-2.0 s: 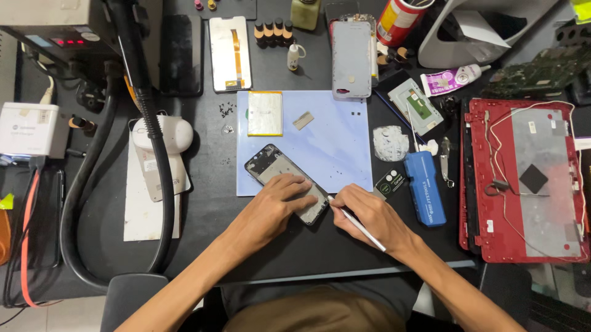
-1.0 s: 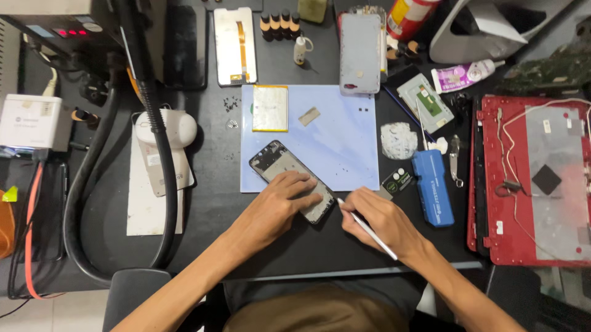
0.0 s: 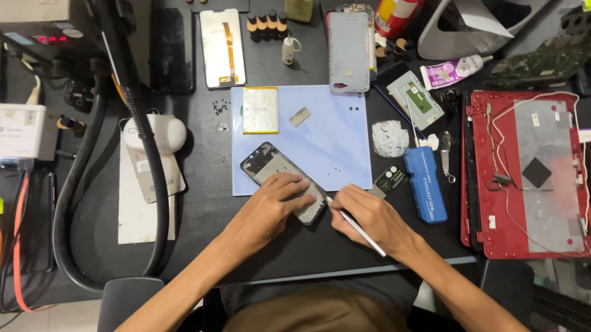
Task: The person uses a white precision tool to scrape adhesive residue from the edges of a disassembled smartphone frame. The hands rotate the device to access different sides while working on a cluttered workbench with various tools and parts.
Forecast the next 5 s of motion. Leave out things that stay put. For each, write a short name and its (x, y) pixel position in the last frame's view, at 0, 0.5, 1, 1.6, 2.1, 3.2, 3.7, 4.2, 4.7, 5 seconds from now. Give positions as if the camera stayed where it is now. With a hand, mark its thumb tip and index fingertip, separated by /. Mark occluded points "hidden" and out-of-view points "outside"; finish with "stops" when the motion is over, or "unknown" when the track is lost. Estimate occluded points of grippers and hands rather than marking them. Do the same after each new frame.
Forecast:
white precision knife: (356, 226) (355, 226) (353, 226) (350, 221) (345, 217) (359, 224) (360, 223) (351, 222) (354, 226) (351, 221)
right hand: (335, 211)/(342, 208) (334, 212)/(338, 206) (331, 213)/(338, 208) (329, 210)/(334, 202) (324, 205)/(328, 198) (333, 210)/(336, 200) (334, 211)/(337, 201) (328, 206)/(331, 199) stops

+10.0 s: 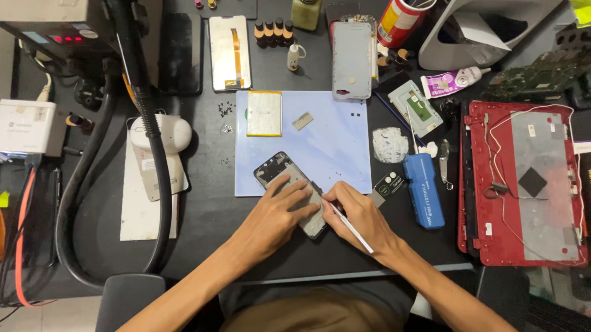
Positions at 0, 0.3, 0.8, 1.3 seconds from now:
white precision knife: (347, 224) (357, 235) (365, 242) (366, 238)
left hand: (289, 224)/(316, 204) (292, 219)/(315, 202) (289, 214)/(312, 193) (287, 216)/(312, 192)
right hand: (325, 206)/(332, 200) (331, 220)/(339, 213) (343, 222)/(351, 219) (342, 220)/(350, 215)

